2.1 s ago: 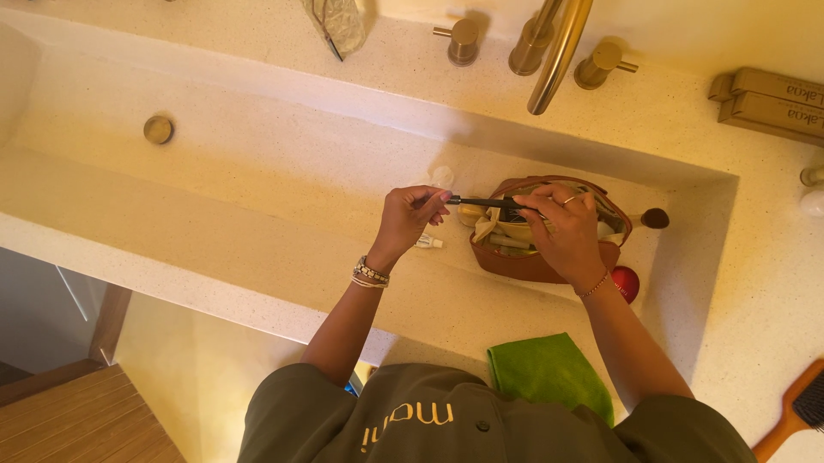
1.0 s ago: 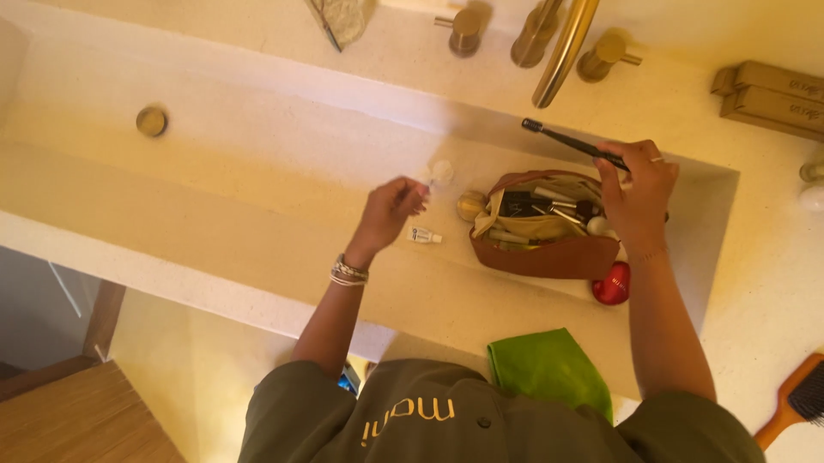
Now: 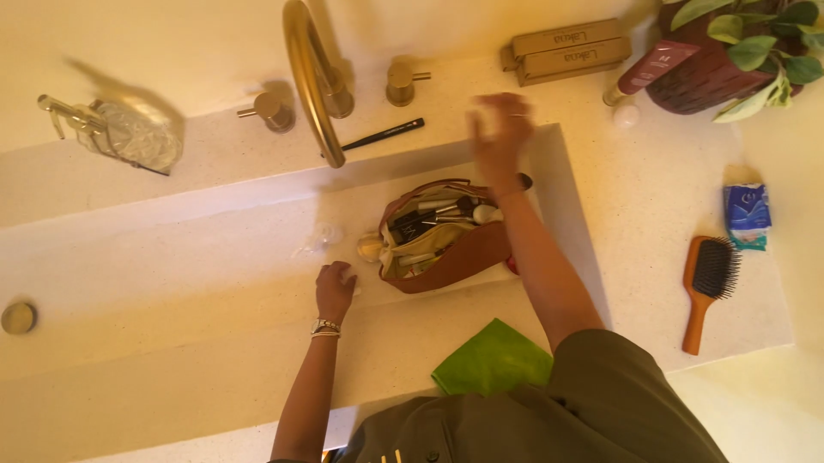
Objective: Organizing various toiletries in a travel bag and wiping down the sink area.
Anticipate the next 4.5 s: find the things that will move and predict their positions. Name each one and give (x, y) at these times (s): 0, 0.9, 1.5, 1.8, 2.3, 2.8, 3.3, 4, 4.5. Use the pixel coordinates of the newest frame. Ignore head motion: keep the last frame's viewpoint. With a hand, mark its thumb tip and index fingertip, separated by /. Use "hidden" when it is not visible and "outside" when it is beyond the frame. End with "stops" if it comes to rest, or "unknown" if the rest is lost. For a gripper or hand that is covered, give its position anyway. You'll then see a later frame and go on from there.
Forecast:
black toothbrush: (377, 136) (377, 136) (377, 136) (377, 136) (377, 136) (377, 136) (377, 136) (376, 157) (277, 323)
maroon cosmetic tube: (650, 68) (627, 71) (605, 100) (412, 218) (300, 291) (278, 287) (276, 290) (257, 307) (257, 307)
small white round-capped bottle: (626, 116) (632, 97) (609, 126) (432, 224) (327, 293) (310, 297) (293, 300) stops
left hand: (355, 275)/(348, 265) (473, 225)/(475, 203) (480, 222)/(476, 200) (412, 260)/(384, 224) (304, 292)/(302, 283) (287, 283)/(283, 275) (287, 285)/(275, 273) (248, 324)/(223, 315) (204, 362)/(186, 356)
right hand: (472, 111)/(477, 101) (610, 98)/(633, 93) (575, 118)/(592, 104) (407, 235)/(406, 213) (317, 306)/(310, 286) (319, 301)/(309, 281) (368, 227)/(364, 215) (412, 152)/(415, 145) (320, 311)/(315, 301)

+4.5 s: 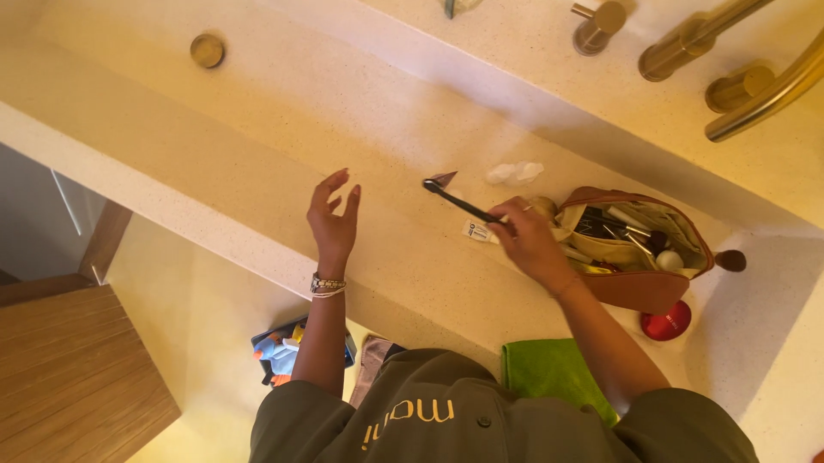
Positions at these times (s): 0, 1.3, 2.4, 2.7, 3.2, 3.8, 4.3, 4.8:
black toothbrush: (471, 210) (302, 258) stops
stack of Lakoa cardboard boxes: outside outside outside outside outside (400, 142) (231, 191) (223, 191)
left hand: (357, 189)/(346, 172) (267, 257)/(241, 249) outside/(804, 124) outside/(822, 130) (812, 213)/(763, 159) (349, 176)/(313, 152) (205, 226)/(191, 226) (200, 223)/(180, 227)
right hand: (490, 225)/(492, 213) (382, 269)/(387, 246) outside outside outside (445, 141)/(467, 100) (246, 168)/(255, 139) (242, 167)/(252, 137)

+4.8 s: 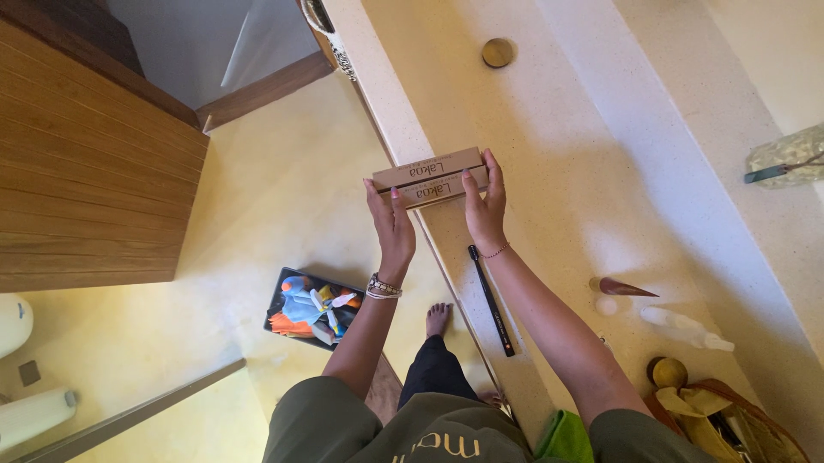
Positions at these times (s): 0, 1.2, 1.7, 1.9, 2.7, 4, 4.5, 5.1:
stack of Lakoa cardboard boxes: (431, 179) hidden hidden hidden (408, 149) stops
wooden paddle hairbrush: outside outside outside outside (711, 416) (785, 457) (782, 452) (760, 448)
left hand: (395, 193)/(366, 179) outside outside outside (698, 392)/(701, 361) (731, 448)/(764, 422) (731, 451)/(749, 421) (702, 423)/(716, 403)
right hand: (466, 172)/(485, 149) outside outside outside (696, 438)/(718, 441) outside outside outside

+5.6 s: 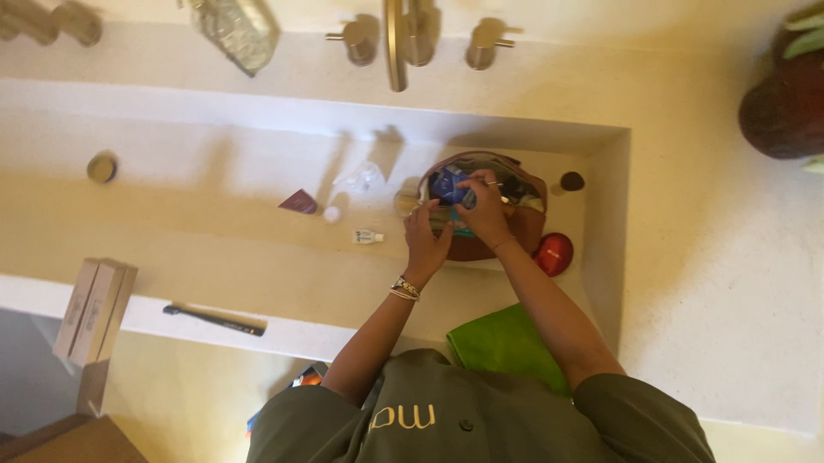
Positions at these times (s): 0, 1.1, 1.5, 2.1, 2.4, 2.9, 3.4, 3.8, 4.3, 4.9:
blue and teal packets: (452, 190) (470, 193) stops
green cleaning cloth: (503, 345) (442, 268) (386, 160) (342, 112) (217, 78) (267, 88) (329, 86) (388, 109) (401, 92) (465, 97)
glass soap dispenser with gold pump: (234, 31) (234, 31) (234, 31) (204, 58) (51, 43) (123, 53) (164, 49) (175, 49) (172, 40) (189, 46)
left hand: (450, 222)/(436, 198) (396, 247)/(405, 219) (260, 87)/(188, 70) (232, 67)/(167, 49) (101, 43)/outside (166, 58)/(87, 42) (201, 54)/(136, 35) (214, 54)/(144, 36) (221, 55)/(131, 26) (192, 91)/(116, 73)
right hand: (457, 205)/(461, 187) (452, 256)/(436, 236) (367, 164)/(361, 138) (306, 100)/(310, 79) (175, 89)/(163, 43) (232, 100)/(226, 69) (293, 99)/(300, 61) (361, 121)/(365, 94) (369, 87)/(382, 47) (438, 106)/(453, 72)

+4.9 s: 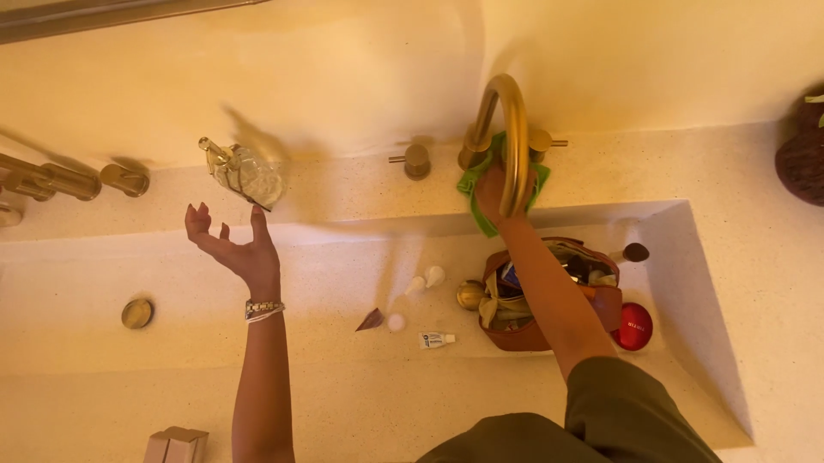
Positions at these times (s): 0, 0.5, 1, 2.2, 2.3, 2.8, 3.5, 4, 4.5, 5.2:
green cleaning cloth: (501, 183) (555, 193) (596, 170) (685, 151) (682, 150) (684, 147) (685, 147) (692, 153) (694, 181) outside
leafy plant in brown pot: (803, 154) (803, 154) (803, 154) (788, 158) (785, 159) (795, 161) (806, 159) (792, 154) (801, 125) outside
left hand: (258, 210)/(191, 204) (393, 238)/(345, 215) (527, 274)/(497, 252) outside/(796, 133) outside/(796, 127) outside/(817, 144) outside outside outside outside
right hand: (482, 194)/(494, 164) (546, 197)/(548, 169) (590, 167)/(601, 136) (665, 151)/(688, 121) (662, 154)/(684, 122) (664, 154)/(687, 124) (660, 151)/(690, 123) (669, 155)/(697, 121) (712, 144)/(729, 123) outside

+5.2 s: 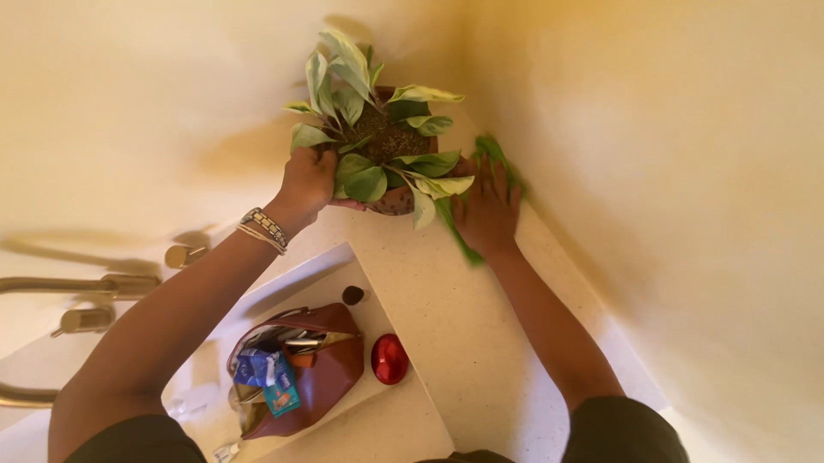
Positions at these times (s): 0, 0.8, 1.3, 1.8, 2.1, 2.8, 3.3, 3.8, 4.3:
green cleaning cloth: (479, 197) (621, 412) (629, 440) (668, 442) (447, 285) (494, 312) (714, 448) outside outside
leafy plant in brown pot: (380, 143) (433, 138) (446, 140) (431, 128) (444, 141) (444, 141) hidden hidden hidden
left hand: (334, 149)/(347, 148) (387, 136)/(395, 141) (407, 142)/(412, 148) (378, 149)/(379, 163) (338, 289)/(352, 294) (451, 447)/(453, 453) outside outside outside
right hand: (449, 207)/(467, 167) (611, 410)/(628, 379) (629, 446)/(650, 424) outside/(671, 440) (460, 297)/(443, 272) (449, 310)/(472, 269) (738, 447)/(736, 420) outside outside

